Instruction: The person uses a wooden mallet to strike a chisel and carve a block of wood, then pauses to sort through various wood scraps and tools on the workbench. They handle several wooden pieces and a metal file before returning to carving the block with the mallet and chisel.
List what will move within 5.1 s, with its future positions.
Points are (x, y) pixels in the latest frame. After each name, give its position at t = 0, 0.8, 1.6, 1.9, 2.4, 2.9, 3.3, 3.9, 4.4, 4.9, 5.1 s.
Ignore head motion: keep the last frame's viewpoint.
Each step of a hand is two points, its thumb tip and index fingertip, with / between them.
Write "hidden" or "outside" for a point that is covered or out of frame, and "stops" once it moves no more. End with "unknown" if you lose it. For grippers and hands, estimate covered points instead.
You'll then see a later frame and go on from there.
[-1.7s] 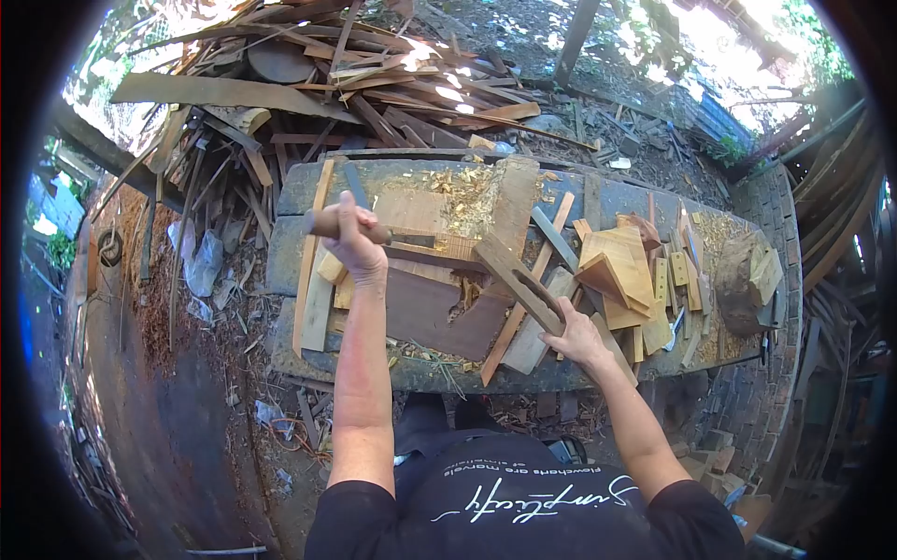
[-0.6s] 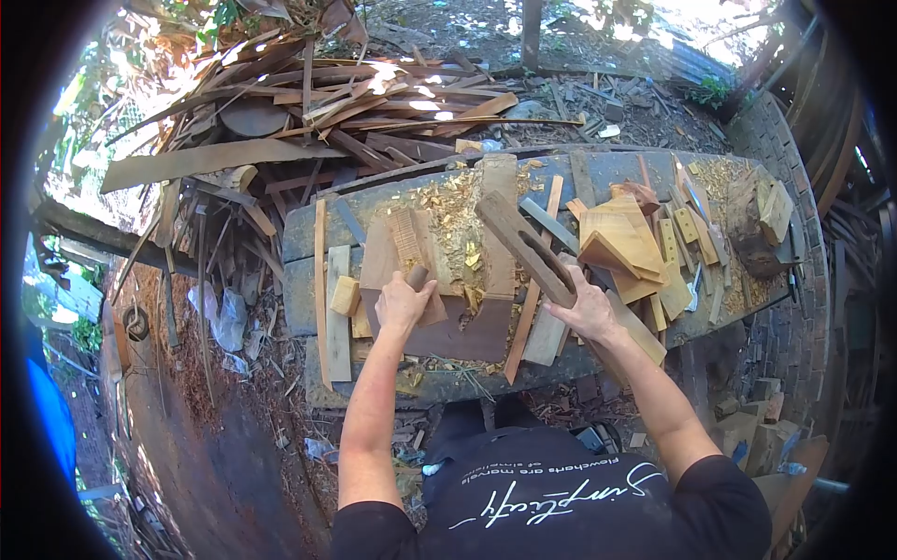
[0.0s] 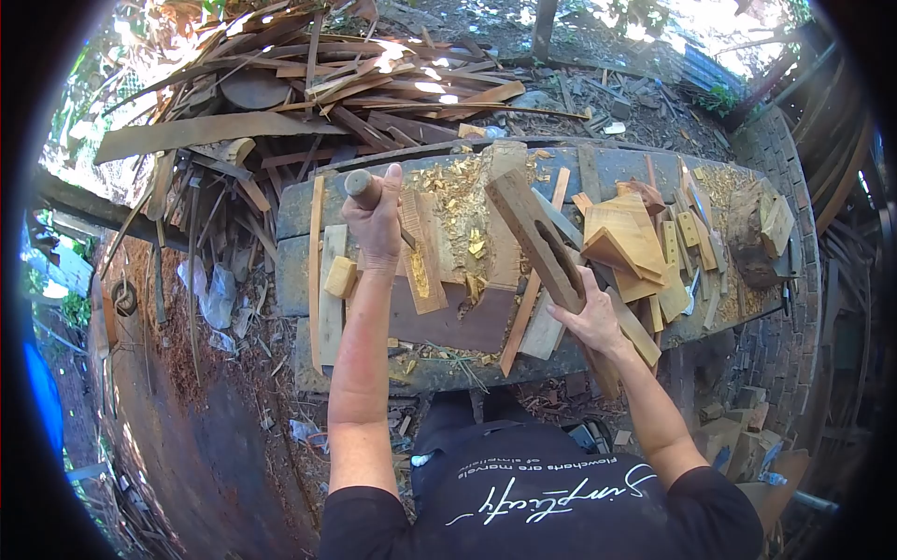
wooden-handled chisel: (381, 210) (375, 211) (379, 213) (429, 210) (440, 219) (443, 220) (430, 218) (434, 222) (448, 244) (307, 243) (313, 244)
long slotted wooden mallet: (552, 269) (537, 256) (510, 227) (647, 180) (546, 238) (642, 199) (646, 165) (547, 240) (592, 249) (596, 245) (578, 238)
left hand: (397, 169)/(392, 192) (390, 175)/(387, 196) (395, 180)/(395, 198) (454, 186)/(440, 190) (481, 190)/(463, 197) (479, 193)/(464, 197) (460, 194)/(445, 197) (475, 196)/(461, 194) (498, 230)/(486, 224) (305, 201)/(305, 221) (317, 207)/(316, 225)
right hand: (551, 308)/(571, 267) (535, 297)/(554, 252) (515, 280)/(533, 225) (559, 265)/(577, 208) (554, 297)/(576, 234) (603, 269)/(617, 219) (595, 267)/(608, 213) (562, 293)/(575, 246) (588, 306)/(606, 267) (582, 309)/(603, 270) (566, 312)/(586, 271)

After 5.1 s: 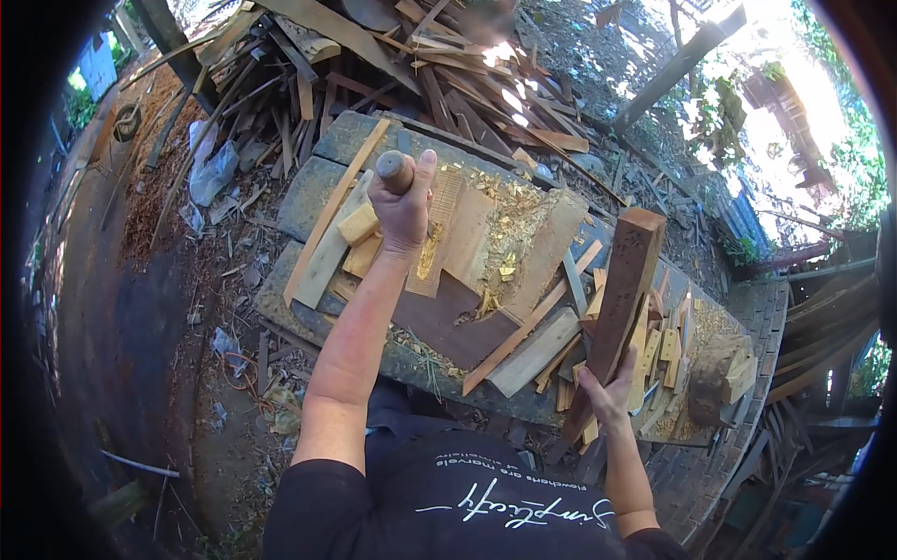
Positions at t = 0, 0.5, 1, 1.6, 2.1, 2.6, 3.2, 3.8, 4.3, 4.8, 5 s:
wooden-handled chisel: (402, 188) (410, 180) (396, 169) (439, 176) (454, 211) (473, 217) (478, 218) (468, 195) (420, 189) (444, 186) (453, 192)
long slotted wooden mallet: (618, 315) (567, 259) (539, 135) (530, 220) (623, 256) (751, 305) (569, 285) (638, 282) (594, 304) (589, 330) (594, 329)
carved wood block: (435, 238) (435, 238) (435, 238) (435, 238) (435, 238) (435, 238) (435, 238) (435, 238) (473, 245) (470, 233) (470, 233)
left hand: (431, 156)/(417, 172) (434, 152)/(425, 175) (421, 152)/(413, 166) (456, 155)/(445, 153) (491, 195)/(475, 192) (512, 206)/(498, 193) (522, 206)/(509, 198) (500, 181)/(485, 191) (449, 160)/(436, 179) (477, 164)/(462, 184) (484, 169)/(469, 189)
right hand: (579, 370)/(608, 344) (542, 321)/(580, 270) (517, 249)/(554, 162) (521, 289)/(553, 219) (600, 308)/(631, 250) (648, 343)/(689, 279) (582, 355)/(628, 298) (593, 320)/(624, 287) (563, 346)/(594, 311) (564, 365)/(590, 336) (568, 364)/(596, 334)

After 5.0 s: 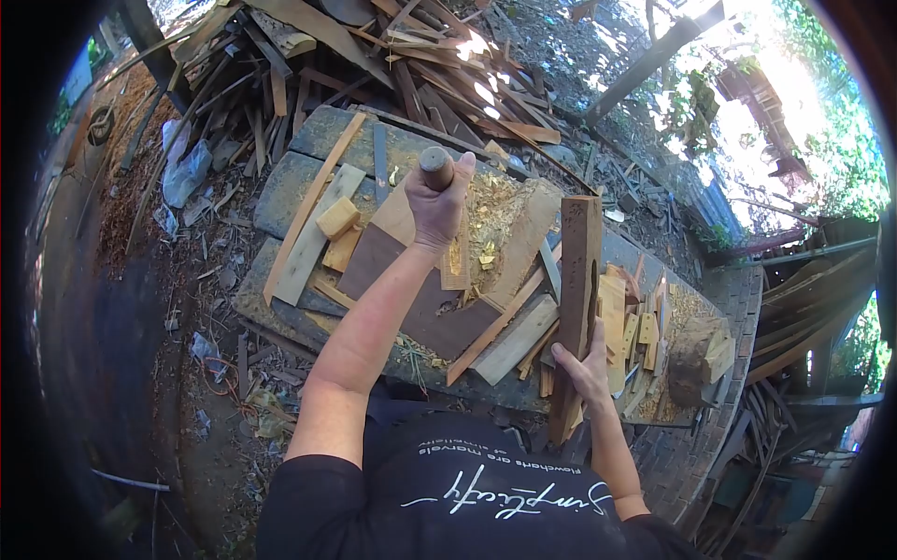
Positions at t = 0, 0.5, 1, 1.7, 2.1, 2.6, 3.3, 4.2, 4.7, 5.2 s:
wooden-handled chisel: (439, 181) (454, 188) (486, 193) (515, 223) (523, 225) (523, 220) (521, 222) (515, 231) (501, 245) (484, 240)
long slotted wooden mallet: (577, 311) (575, 283) (625, 256) (598, 291) (602, 292) (674, 291) (625, 289) (699, 293) (626, 305) (573, 313)
left hand: (469, 158)/(455, 177) (479, 167)/(469, 182) (505, 179)/(494, 175) (552, 212)/(544, 208) (560, 209)/(551, 201) (554, 213)/(545, 206) (552, 219)/(547, 211) (551, 240)/(546, 228) (539, 253)/(534, 244) (520, 254)/(519, 243)
right hand: (554, 346)/(579, 316) (551, 325)/(578, 292) (593, 307)/(624, 262) (581, 327)/(613, 286) (590, 323)/(619, 282) (639, 322)/(645, 290) (610, 321)/(622, 284) (636, 334)/(654, 301) (577, 337)/(592, 318) (550, 344)/(573, 318)

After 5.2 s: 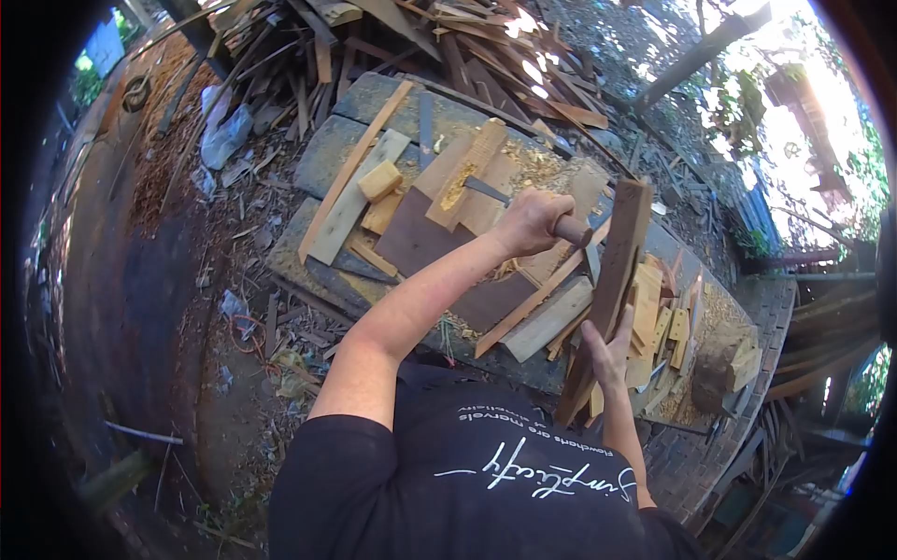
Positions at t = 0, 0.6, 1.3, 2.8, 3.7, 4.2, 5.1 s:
wooden-handled chisel: (527, 210) (470, 145) (404, 152) (431, 175) (448, 187) (449, 179) (410, 219)
long slotted wooden mallet: (610, 294) (549, 276) stops
left hand: (563, 228)/(563, 216) (509, 141)/(493, 146) (398, 104)/(390, 118) (447, 186)/(446, 173) (457, 200)/(463, 184) (462, 186)/(460, 176) (448, 214)/(437, 200)
right hand: (585, 322)/(610, 299) (539, 292)/(561, 276) stops

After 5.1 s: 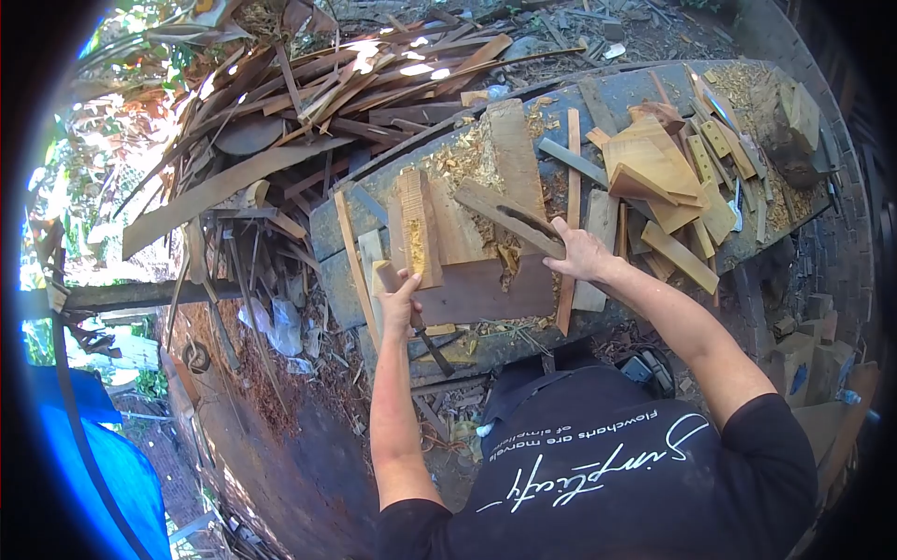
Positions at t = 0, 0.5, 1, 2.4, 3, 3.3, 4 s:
wooden-handled chisel: (404, 304) (416, 309) (402, 322) (372, 379) (393, 369) (399, 350) (403, 299)
long slotted wooden mallet: (540, 235) (541, 234) (546, 224) (545, 188) stops
left hand: (421, 276)/(411, 270) (434, 297)/(422, 273) (413, 290)/(403, 277) (381, 354)/(368, 346) (413, 368)/(403, 357) (418, 356)/(409, 342) (426, 278)/(415, 264)

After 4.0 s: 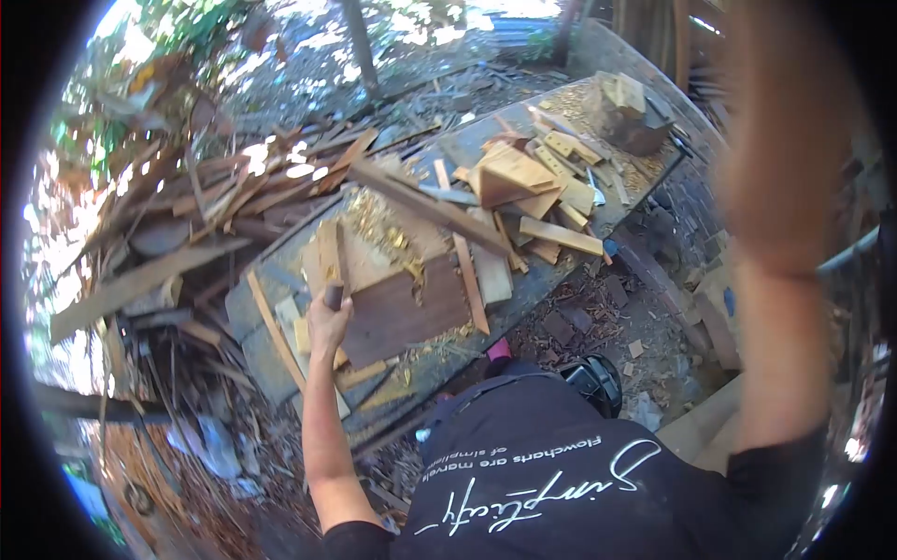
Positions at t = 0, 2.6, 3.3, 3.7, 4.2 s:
wooden-handled chisel: (332, 305) hidden (520, 304) (500, 315) (513, 299)

